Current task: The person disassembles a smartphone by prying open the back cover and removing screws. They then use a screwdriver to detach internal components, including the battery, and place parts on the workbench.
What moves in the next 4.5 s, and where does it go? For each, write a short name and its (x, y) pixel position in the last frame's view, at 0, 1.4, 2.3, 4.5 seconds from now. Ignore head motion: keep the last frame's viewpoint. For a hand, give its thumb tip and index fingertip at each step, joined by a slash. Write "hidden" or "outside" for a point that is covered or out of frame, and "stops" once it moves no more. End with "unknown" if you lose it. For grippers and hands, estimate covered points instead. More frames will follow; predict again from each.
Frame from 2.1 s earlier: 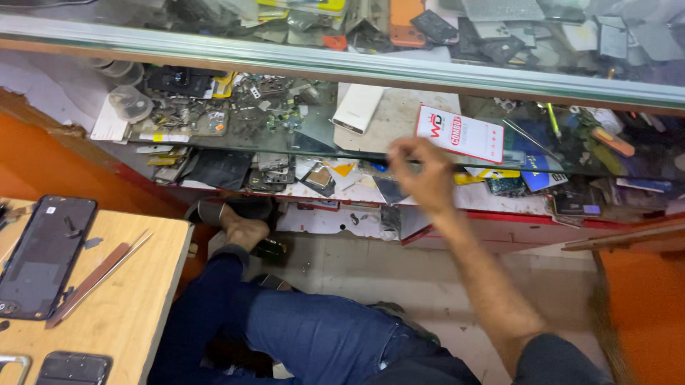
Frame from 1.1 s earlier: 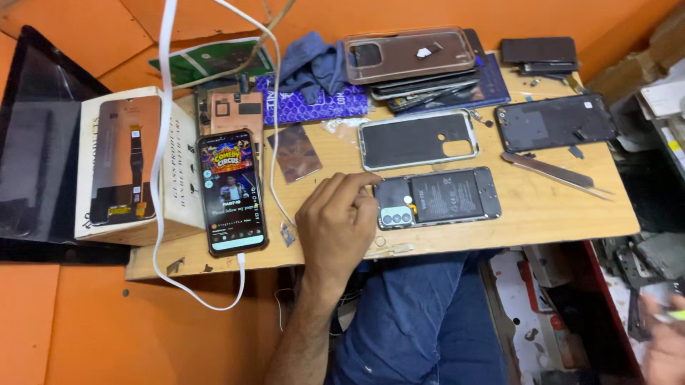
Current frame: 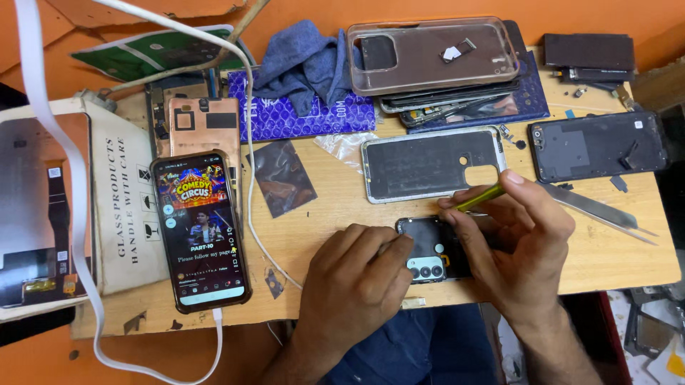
yellow-green precision screwdriver: (477, 199) (473, 206) (514, 125) hidden
opened smartphone with exposed battery: (449, 248) (464, 242) (466, 242) (449, 232)
left hand: (400, 265)/(405, 238) (439, 286)/(402, 246) (432, 258)/(401, 220) (379, 219)/(372, 198)
right hand: (453, 218)/(506, 182) (447, 209)/(471, 175) (460, 148)/(471, 100) (373, 209)/(372, 163)

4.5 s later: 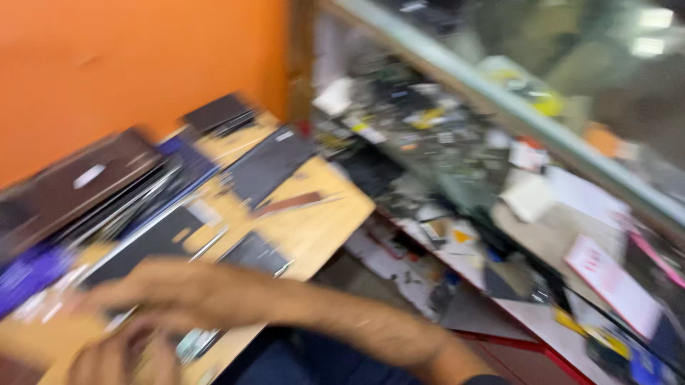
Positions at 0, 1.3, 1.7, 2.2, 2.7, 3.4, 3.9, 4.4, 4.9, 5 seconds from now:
yellow-green precision screwdriver: hidden (200, 271) (199, 253) (187, 268) (166, 279) (179, 200) (174, 187) (216, 277) (211, 310) (215, 311)
left hand: (165, 323)/(144, 312) (218, 308)/(174, 302) (224, 297)/(184, 292) (219, 308)/(179, 305) (208, 318)/(167, 310) (205, 317)/(169, 315) (168, 324)/(155, 312) (186, 326)/(175, 313) (192, 324)/(178, 315) (198, 324)/(181, 313)
right hand: (132, 327)/(72, 303) (221, 272)/(186, 253) (201, 256)/(178, 228) (191, 265)/(163, 248) (166, 291)/(131, 273) (178, 229)/(165, 168) (184, 232)/(136, 186) (233, 300)/(201, 253) (229, 313)/(201, 297) (236, 307)/(214, 289)

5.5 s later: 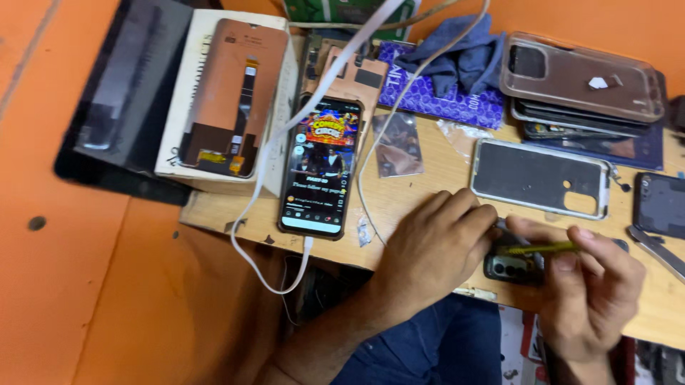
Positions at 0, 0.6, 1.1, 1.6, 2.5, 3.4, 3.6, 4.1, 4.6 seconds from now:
yellow-green precision screwdriver: (542, 249) (523, 250) (515, 248) (596, 136) (590, 227) (534, 255) (535, 250) (532, 241) (530, 242)
opened smartphone with exposed battery: (546, 261) (548, 263) (553, 263) (545, 265) (562, 251) (570, 252) (559, 243) (563, 249) (571, 252)
left hand: (495, 242)/(487, 222) (473, 237)/(476, 219) (477, 237)/(476, 222) (476, 232)/(477, 212) (489, 273)/(489, 205) (489, 268)/(501, 214) (494, 266)/(504, 213) (495, 265)/(495, 219) (490, 267)/(498, 219)
right hand: (542, 253)/(582, 231) (500, 257)/(526, 227) (492, 260)/(549, 227) (539, 170)/(577, 113) (545, 250)/(647, 211) (510, 268)/(563, 247) (522, 256)/(566, 231) (516, 251)/(548, 227) (511, 256)/(554, 233)

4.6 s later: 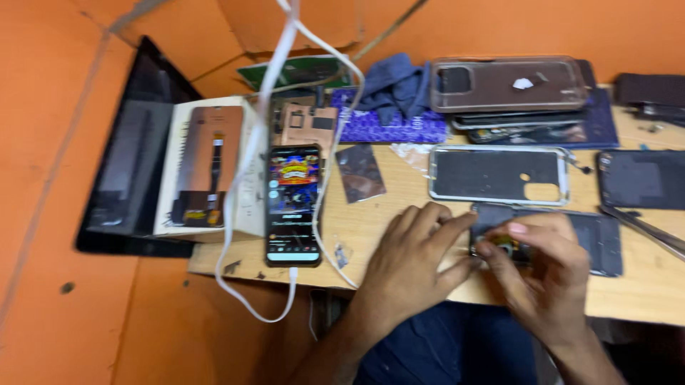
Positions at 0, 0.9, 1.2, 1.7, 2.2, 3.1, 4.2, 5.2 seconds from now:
yellow-green precision screwdriver: (503, 236) (554, 228) (501, 238) (512, 235) (565, 236) (542, 253) (520, 251) (583, 212)
left hand: (476, 267)/(473, 220) (466, 262)/(463, 240) (454, 260)/(458, 235) (464, 268)/(465, 241) (471, 246)/(466, 234) (491, 271)/(493, 236) (480, 273)/(483, 236) (478, 199)/(476, 188)
right hand: (492, 253)/(518, 224) (514, 246)/(593, 203) (479, 258)/(525, 216) (489, 254)/(543, 213) (533, 246)/(618, 211) (525, 270)/(555, 238) (511, 259)/(541, 226) (561, 218)/(642, 187)

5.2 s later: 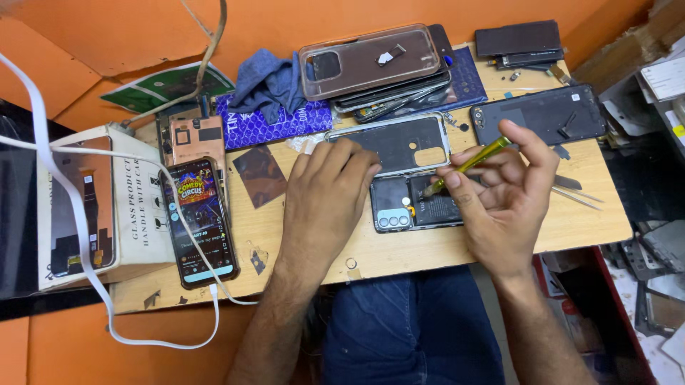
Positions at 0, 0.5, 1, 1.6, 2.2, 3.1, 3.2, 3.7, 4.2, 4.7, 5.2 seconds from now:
yellow-green precision screwdriver: (469, 165) (479, 164) (479, 165) (475, 167) (480, 166) (484, 166) (485, 167) (469, 175) (483, 171) (484, 170) (468, 244)
left hand: (379, 175)/(375, 164) (391, 204)/(405, 197) (397, 205)/(404, 197) (392, 201)/(404, 199) (390, 205)/(408, 199) (408, 244)/(403, 195) (418, 257)/(413, 205) (446, 278)/(440, 233) (434, 282)/(428, 241) (376, 235)/(370, 209) (391, 236)/(393, 203)
right hand: (454, 175)/(507, 132) (461, 173)/(516, 129) (461, 172)/(516, 126) (459, 173)/(513, 126) (463, 171)/(519, 131) (468, 173)/(525, 132) (468, 173)/(525, 133) (453, 185)/(511, 143) (466, 178)/(528, 136) (471, 176)/(532, 133) (451, 238)/(510, 241)

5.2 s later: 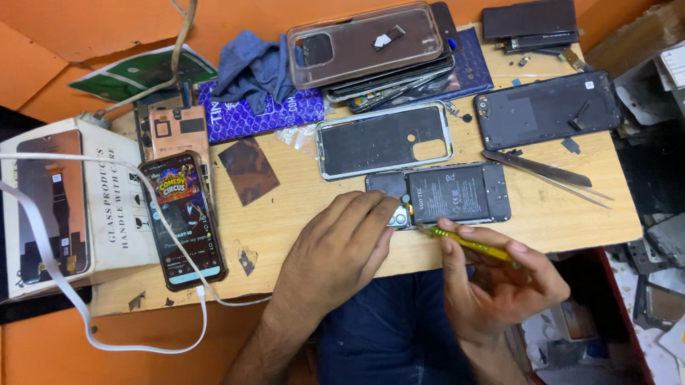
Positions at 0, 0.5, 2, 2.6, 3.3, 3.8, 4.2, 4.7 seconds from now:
yellow-green precision screwdriver: (469, 245) (464, 269) (473, 254) (551, 209) (516, 190) (557, 201) (432, 225) hidden
black motherboard cover with camera lenses: (389, 198) (389, 198) (387, 212) (377, 199) (414, 131) stops
left hand: (388, 235)/(390, 201) (385, 249)/(384, 226) (390, 244)/(385, 210) (373, 210)/(365, 195) (400, 115)/(393, 105) (363, 190)/(357, 179) (337, 203)/(332, 194) (332, 203)/(331, 198)
right hand: (451, 237)/(513, 243) (449, 261)/(493, 260) (471, 244)/(483, 242) (571, 193)/(604, 180) (532, 168)/(558, 151) (557, 175)/(561, 154) (425, 236)/(433, 222) (428, 234)/(443, 227)

